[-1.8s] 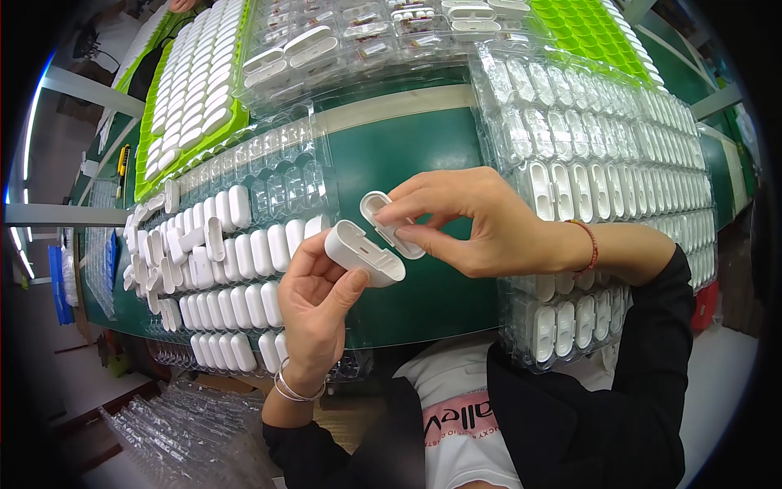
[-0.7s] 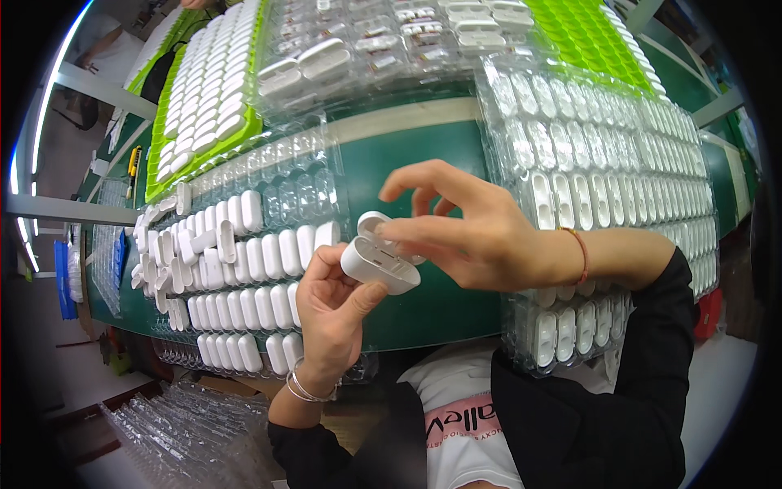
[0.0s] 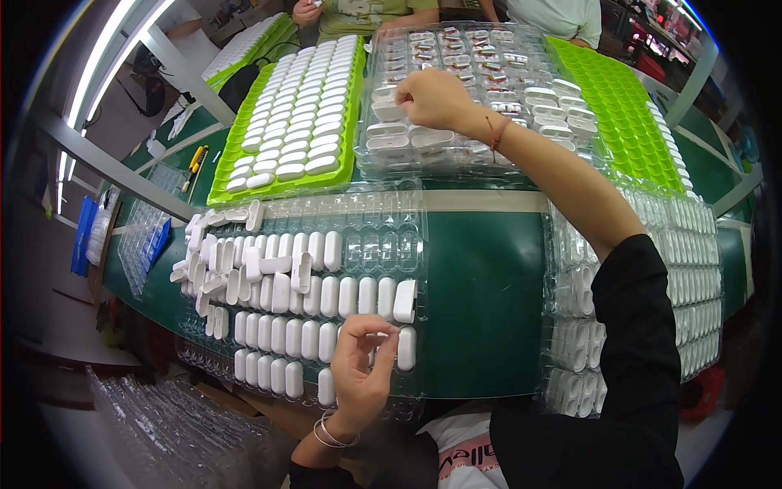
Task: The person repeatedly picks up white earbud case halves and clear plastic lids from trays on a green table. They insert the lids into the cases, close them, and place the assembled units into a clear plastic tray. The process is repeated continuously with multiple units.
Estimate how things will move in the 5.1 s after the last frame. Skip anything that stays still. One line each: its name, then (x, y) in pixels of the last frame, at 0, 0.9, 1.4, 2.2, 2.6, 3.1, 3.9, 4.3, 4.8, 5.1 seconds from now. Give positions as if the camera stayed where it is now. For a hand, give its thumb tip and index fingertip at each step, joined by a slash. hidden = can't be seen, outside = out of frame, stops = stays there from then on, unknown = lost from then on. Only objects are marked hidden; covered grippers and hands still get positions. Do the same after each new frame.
white earbud case body: hidden (301, 240) (432, 277) (459, 313) (460, 323) (455, 327) (457, 325) (446, 318) (454, 319) (456, 322)
white earbud case lid: hidden hidden (703, 219) (543, 256) (492, 294) stops
left hand: (394, 339)/(386, 327) (313, 261)/(301, 238) (435, 292)/(432, 266) (463, 325)/(450, 282) (468, 340)/(454, 302) (464, 342)/(448, 308) (462, 341)/(450, 305) (454, 334)/(437, 295) stops
right hand: (409, 106)/(403, 102) (620, 209)/(617, 210) (705, 218)/(701, 219) (554, 257)/(533, 248) (501, 307)/(491, 293) (495, 322)/(486, 298) (494, 320)/(483, 298) (493, 316)/(482, 296) (492, 320)/(480, 298) (492, 320)/(486, 298)

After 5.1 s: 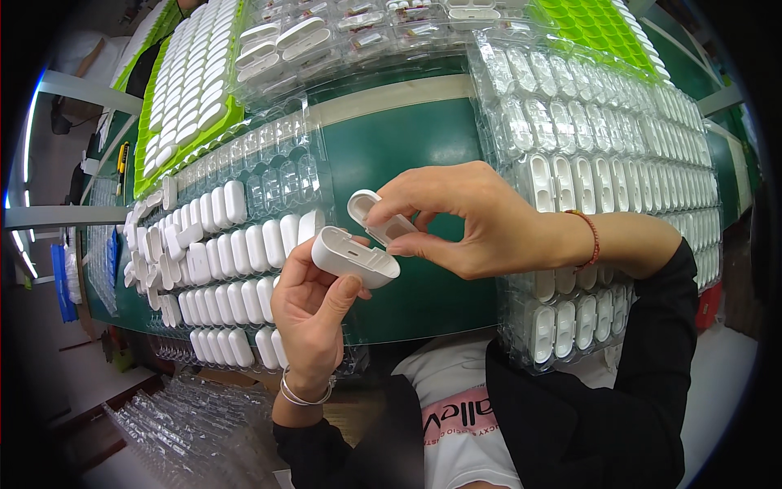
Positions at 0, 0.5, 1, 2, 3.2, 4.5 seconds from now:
white earbud case body: (354, 258) (350, 266) (355, 265) (368, 251) (248, 28) hidden
white earbud case lid: (381, 219) (381, 220) (383, 218) (376, 213) (248, 8) hidden
left hand: (354, 278)/(334, 231) (356, 284)/(325, 237) (359, 286)/(334, 242) (369, 271)/(348, 227) (302, 304)/(277, 267) (244, 209)/(229, 186)
right hand: (397, 250)/(378, 220) (402, 253)/(375, 227) (403, 250)/(374, 225) (401, 238)/(385, 227) (284, 22)/(272, 16) (656, 99)/(660, 101)

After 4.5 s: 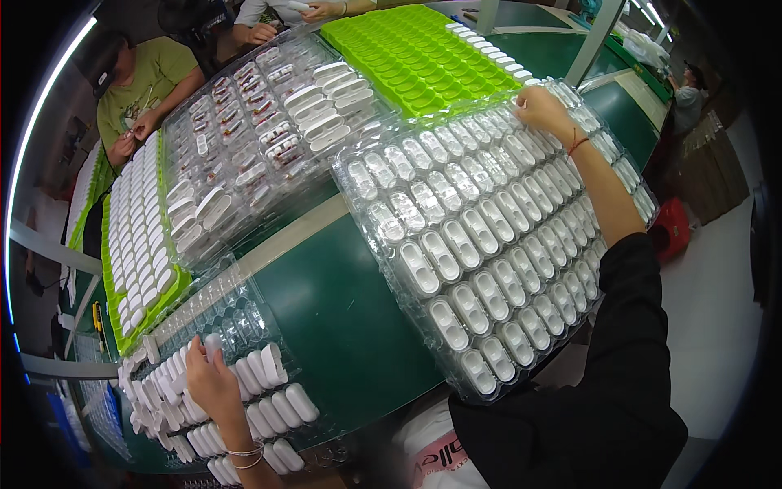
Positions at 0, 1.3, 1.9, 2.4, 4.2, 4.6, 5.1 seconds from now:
white earbud case body: (213, 347) (307, 354) (310, 356) (323, 365) (175, 179) stops
white earbud case lid: (519, 104) (310, 325) (304, 327) (306, 337) (174, 173) stops
left hand: (215, 355)/(198, 339) (298, 372)/(281, 342) (301, 374)/(279, 349) (317, 380)/(294, 357) (286, 393)/(297, 384) (272, 173)/(272, 168) (273, 150)/(265, 138)
right hand: (519, 107)/(524, 105) (318, 339)/(300, 336) (311, 346)/(305, 341) (327, 341)/(318, 345) (317, 172)/(326, 168) (364, 234)/(368, 230) (363, 233)/(364, 228)

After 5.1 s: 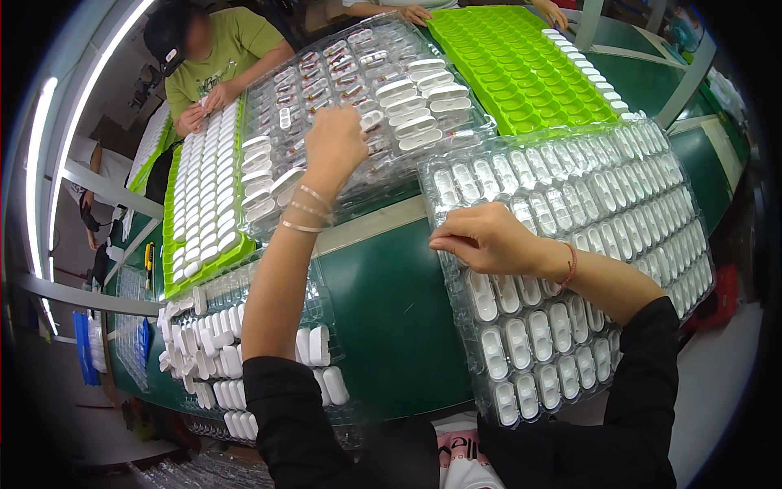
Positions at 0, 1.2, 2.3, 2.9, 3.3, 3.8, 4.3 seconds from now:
white case insert with battery: hidden (406, 338) (414, 327) (419, 310) (414, 275) (411, 296) (391, 298)
left hand: (360, 139)/(353, 125) (413, 341)/(404, 319) (428, 346)/(412, 314) (435, 321)/(417, 302) (433, 288)/(415, 279) (419, 304)/(403, 281) (403, 309)/(387, 282)
right hand: (439, 247)/(441, 242) (425, 346)/(408, 326) (431, 329)/(416, 314) (441, 309)/(431, 296) (437, 274)/(457, 261) (426, 280)/(424, 242) (431, 296)/(416, 279)

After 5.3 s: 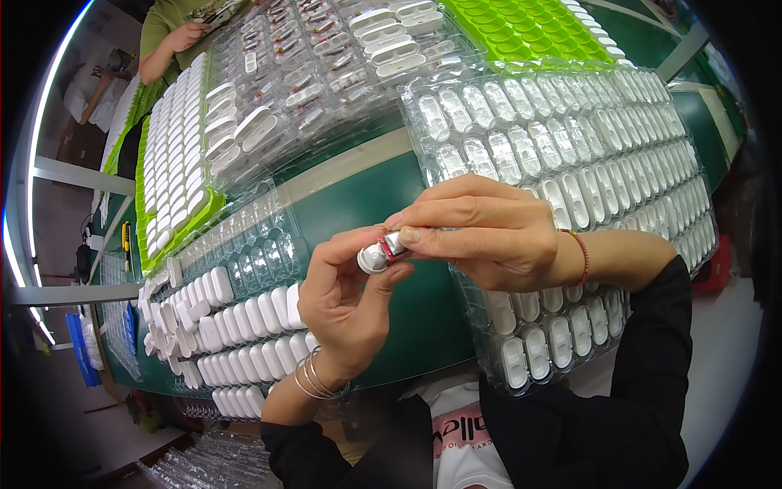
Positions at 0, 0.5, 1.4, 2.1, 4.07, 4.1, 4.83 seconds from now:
white case insert with battery: (382, 252) (386, 240) (189, 63) (268, 63) hidden hidden hidden
left hand: (398, 267)/(373, 233) (389, 256)/(389, 224) (213, 63)/(198, 68) (246, 70)/(264, 68) (218, 62)/(216, 57) (226, 58)/(226, 51) (310, 147)/(314, 109)
right hand: (429, 247)/(414, 234) (437, 247)/(412, 235) (416, 238)/(399, 216) (419, 235)/(405, 219) (425, 239)/(411, 226) (425, 239)/(412, 226) (418, 220)/(394, 175)

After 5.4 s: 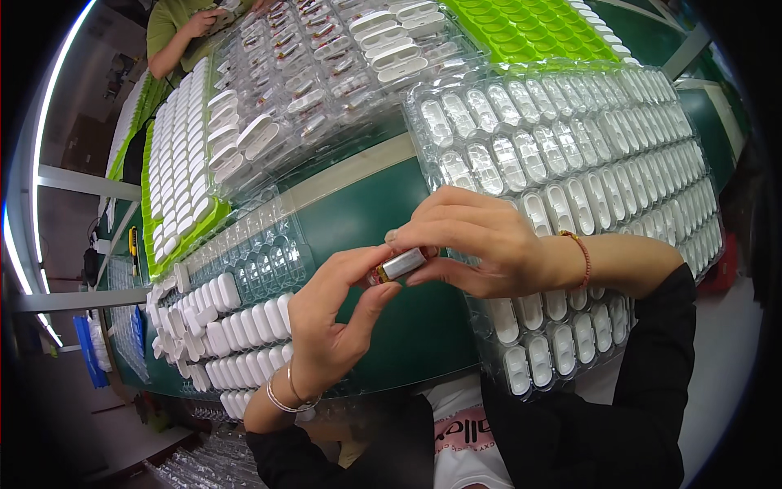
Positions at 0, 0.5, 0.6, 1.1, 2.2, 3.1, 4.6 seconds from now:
white case insert with battery: (401, 264) (392, 262) (392, 261) (388, 250) (210, 68) hidden hidden
white case insert with battery: hidden hidden hidden hidden hidden (286, 46) (404, 254)
left hand: (392, 288)/(386, 252) (384, 288)/(373, 255) (384, 287)/(373, 255) (376, 275)/(365, 247) (222, 74)/(216, 73) (291, 64)/(283, 52) (410, 273)/(392, 244)
right hand: (419, 277)/(397, 240) (421, 264)/(401, 243) (424, 261)/(403, 244) (416, 245)/(392, 232) (424, 250)/(403, 239) (422, 248)/(406, 241) (423, 256)/(405, 240)

